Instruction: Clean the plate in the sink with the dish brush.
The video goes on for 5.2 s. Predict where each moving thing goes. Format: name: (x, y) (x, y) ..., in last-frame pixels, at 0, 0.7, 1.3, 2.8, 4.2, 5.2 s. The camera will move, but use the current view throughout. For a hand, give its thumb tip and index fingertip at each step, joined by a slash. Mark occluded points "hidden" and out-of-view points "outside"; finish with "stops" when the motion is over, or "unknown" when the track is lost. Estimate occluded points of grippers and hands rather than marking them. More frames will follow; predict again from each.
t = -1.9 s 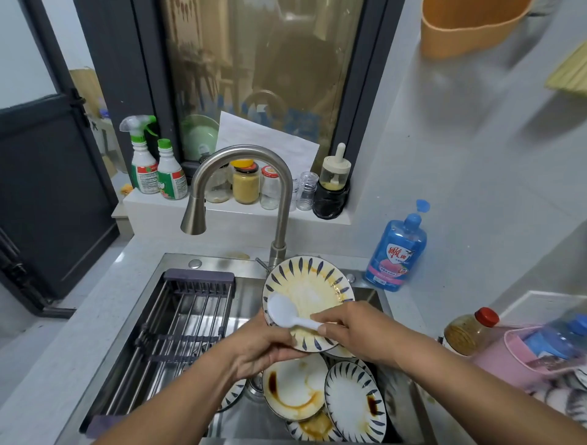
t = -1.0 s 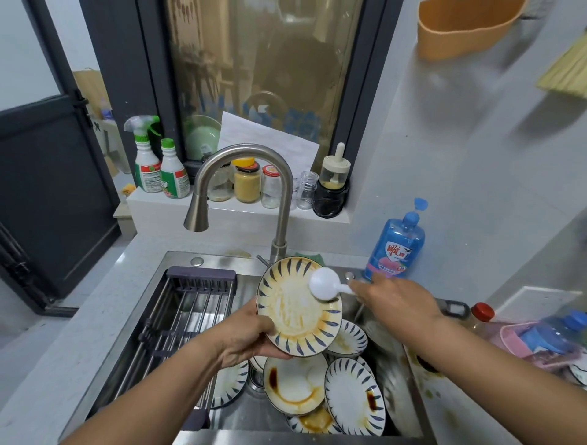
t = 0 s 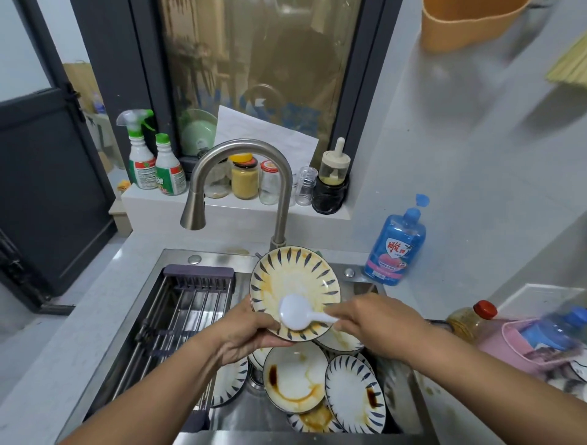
white dish brush: (323, 317) (312, 314) (322, 272) (362, 257) (320, 267) (368, 247)
blue-striped plate with yellow smears: (295, 293) (300, 283) (310, 305) (309, 280) (291, 291) (293, 271)
left hand: (280, 335)/(284, 302) (292, 301)/(295, 303) (285, 330)/(297, 304) (303, 317)/(293, 260) (296, 293)/(291, 262) (282, 277)/(282, 251)
right hand: (333, 320)/(322, 312) (322, 315)/(307, 306) (345, 277)/(326, 263) (345, 276)/(347, 277) (329, 275)/(315, 258) (357, 252)/(353, 244)

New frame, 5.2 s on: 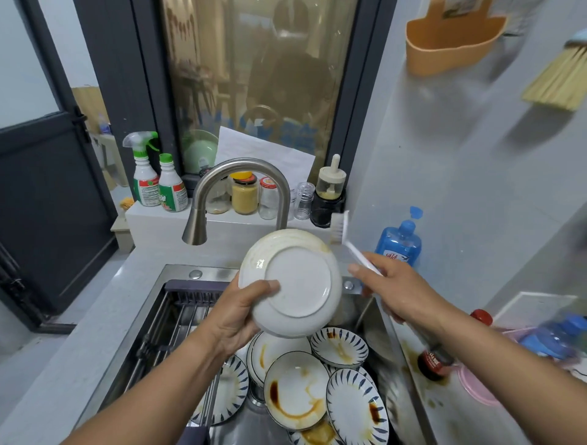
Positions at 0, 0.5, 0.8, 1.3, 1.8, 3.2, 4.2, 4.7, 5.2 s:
white dish brush: (361, 258) (333, 256) (319, 271) (304, 284) (323, 270) (335, 295) (309, 295) (329, 270) (359, 263)
blue-striped plate with yellow smears: (291, 283) (304, 306) (285, 301) (291, 307) (287, 297) (264, 282) (286, 298) (290, 302) (312, 288)
left hand: (280, 288)/(280, 264) (292, 312)/(298, 277) (283, 303)/(276, 274) (292, 315)/(295, 290) (286, 308)/(278, 279) (255, 285)/(257, 280) (264, 275)/(278, 274) (273, 285)/(285, 278) (312, 324)/(324, 300)
right hand: (351, 264)/(348, 255) (321, 289)/(312, 248) (331, 277)/(311, 255) (316, 285)/(300, 272) (337, 270)/(318, 260) (346, 308)/(332, 280) (316, 299)/(304, 287) (333, 270)/(320, 264) (338, 280)/(348, 284)

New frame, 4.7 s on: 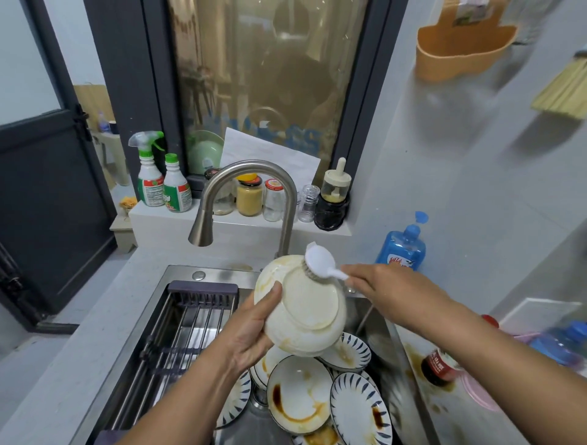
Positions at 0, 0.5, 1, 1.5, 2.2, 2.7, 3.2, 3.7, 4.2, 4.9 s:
white dish brush: (340, 274) (370, 267) (372, 276) (325, 288) (323, 319) (314, 341) (304, 347) (309, 350) (312, 352) (324, 343)
blue-striped plate with yellow smears: (300, 306) (322, 292) (318, 297) (321, 307) (290, 335) (261, 367) (231, 389) (226, 394) stops
left hand: (284, 288)/(295, 281) (323, 328)/(336, 304) (294, 325)/(297, 310) (305, 333)/(309, 310) (293, 366)/(293, 361) (279, 388)/(278, 385) (255, 398)/(260, 395) (251, 395)/(253, 397) (251, 404)/(258, 397) (277, 418)/(275, 409)
right hand: (345, 274)/(331, 268) (348, 284)/(358, 289) (353, 279)/(354, 289) (338, 294)/(325, 286) (325, 327)/(321, 322) (320, 345)/(314, 346) (310, 353)/(303, 350) (315, 356)/(308, 353) (318, 358)/(312, 356) (330, 350)/(325, 347)

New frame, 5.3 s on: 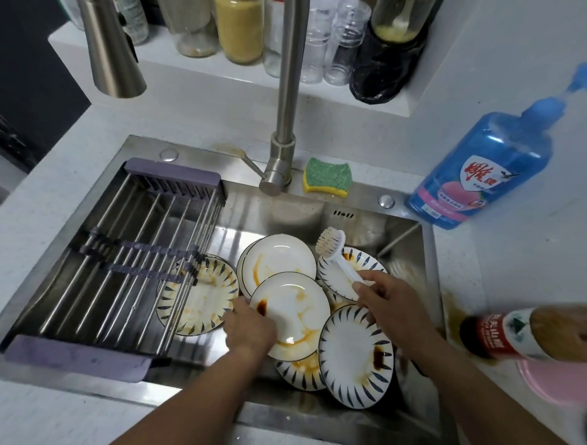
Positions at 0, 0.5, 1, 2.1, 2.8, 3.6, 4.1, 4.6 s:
white dish brush: (352, 273) (367, 263) (371, 267) (288, 245) (293, 325) (339, 320) (363, 234) (285, 326)
blue-striped plate with brown sauce spot: (356, 357) (356, 357) (362, 342) (301, 226) (272, 238) (270, 261) (285, 290) (263, 234)
left hand: (264, 316)/(245, 302) (326, 338)/(328, 328) (328, 324)/(334, 308) (249, 276)/(271, 222) (215, 214)/(230, 197) (196, 217)/(230, 196) (220, 228)/(245, 200) (201, 202)/(203, 168)
right hand: (358, 283)/(354, 273) (372, 270)/(367, 261) (377, 274)/(372, 265) (316, 261)/(281, 214) (326, 362)/(297, 300) (372, 345)/(344, 300) (414, 290)/(354, 217) (299, 337)/(284, 298)

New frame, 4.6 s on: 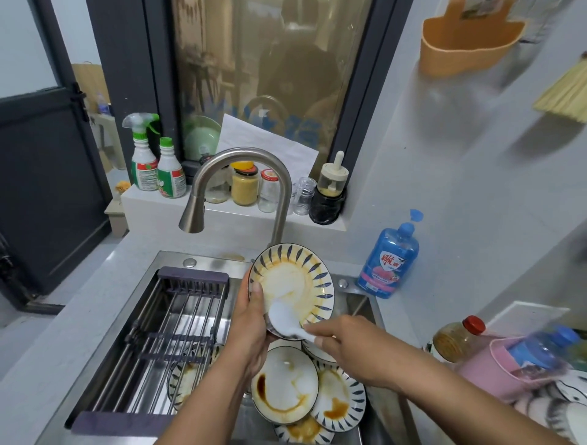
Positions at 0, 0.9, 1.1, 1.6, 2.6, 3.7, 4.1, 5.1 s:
white dish brush: (305, 335) (308, 339) (307, 337) (302, 317) (303, 339) (343, 274) (307, 278) (322, 270)
blue-striped plate with brown sauce spot: (292, 291) (298, 304) (306, 308) (295, 300) (292, 293) (299, 284) (284, 304) (277, 294)
left hand: (257, 281)/(254, 266) (248, 283)/(278, 295) (258, 286)/(275, 301) (245, 280)/(257, 288) (255, 281)/(266, 278) (292, 316)/(298, 283) (289, 316)/(283, 286) (278, 308)/(273, 275)
right hand: (314, 335)/(302, 324) (316, 337)/(302, 327) (316, 336)/(297, 323) (314, 322)/(295, 305) (312, 339)/(300, 327) (335, 248)/(329, 268) (318, 290)/(301, 266) (331, 273)/(314, 258)

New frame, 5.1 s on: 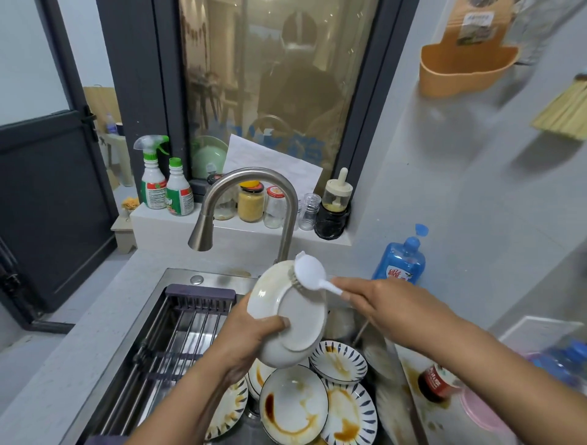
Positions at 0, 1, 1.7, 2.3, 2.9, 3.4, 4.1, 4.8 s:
white dish brush: (332, 288) (331, 262) (339, 284) (347, 269) (338, 312) (355, 300) (343, 297) (331, 284)
blue-striped plate with brown sauce spot: (287, 313) (296, 313) (296, 312) (301, 310) (273, 290) (279, 295) (290, 294) (295, 305)
left hand: (289, 327)/(283, 293) (298, 318)/(296, 294) (296, 316)/(290, 291) (297, 318)/(286, 289) (272, 285)/(263, 284) (274, 298)/(276, 293) (271, 273)/(279, 272) (273, 288)/(282, 282)
right hand: (340, 291)/(324, 277) (333, 278)/(317, 240) (351, 286)/(329, 275) (359, 274)/(340, 264) (346, 319)/(330, 294) (365, 309)/(351, 287) (349, 298)/(333, 288) (337, 286)/(323, 275)

